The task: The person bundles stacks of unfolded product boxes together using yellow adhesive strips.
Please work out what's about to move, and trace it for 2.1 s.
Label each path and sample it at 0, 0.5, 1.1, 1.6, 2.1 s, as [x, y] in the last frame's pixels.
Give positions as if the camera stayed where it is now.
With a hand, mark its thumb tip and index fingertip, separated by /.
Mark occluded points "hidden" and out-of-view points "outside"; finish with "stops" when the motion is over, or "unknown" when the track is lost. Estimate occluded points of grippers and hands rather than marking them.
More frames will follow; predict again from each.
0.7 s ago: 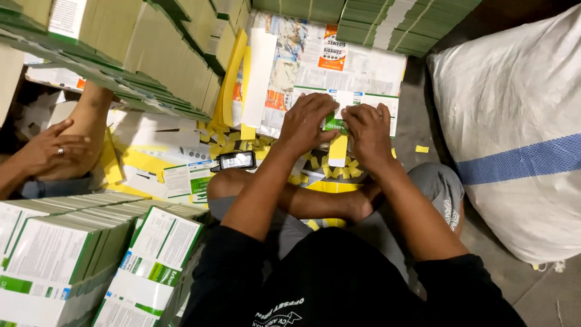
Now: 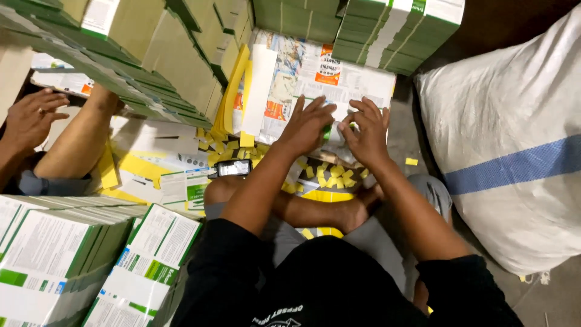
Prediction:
left hand: [320, 132]/[330, 123] [314, 131]/[331, 110] [314, 132]/[331, 112] [280, 127]/[276, 113] [259, 145]/[255, 141]
right hand: [341, 130]/[346, 128] [340, 125]/[345, 124] [337, 124]/[353, 99] [332, 115]/[353, 87] [340, 186]/[342, 173]

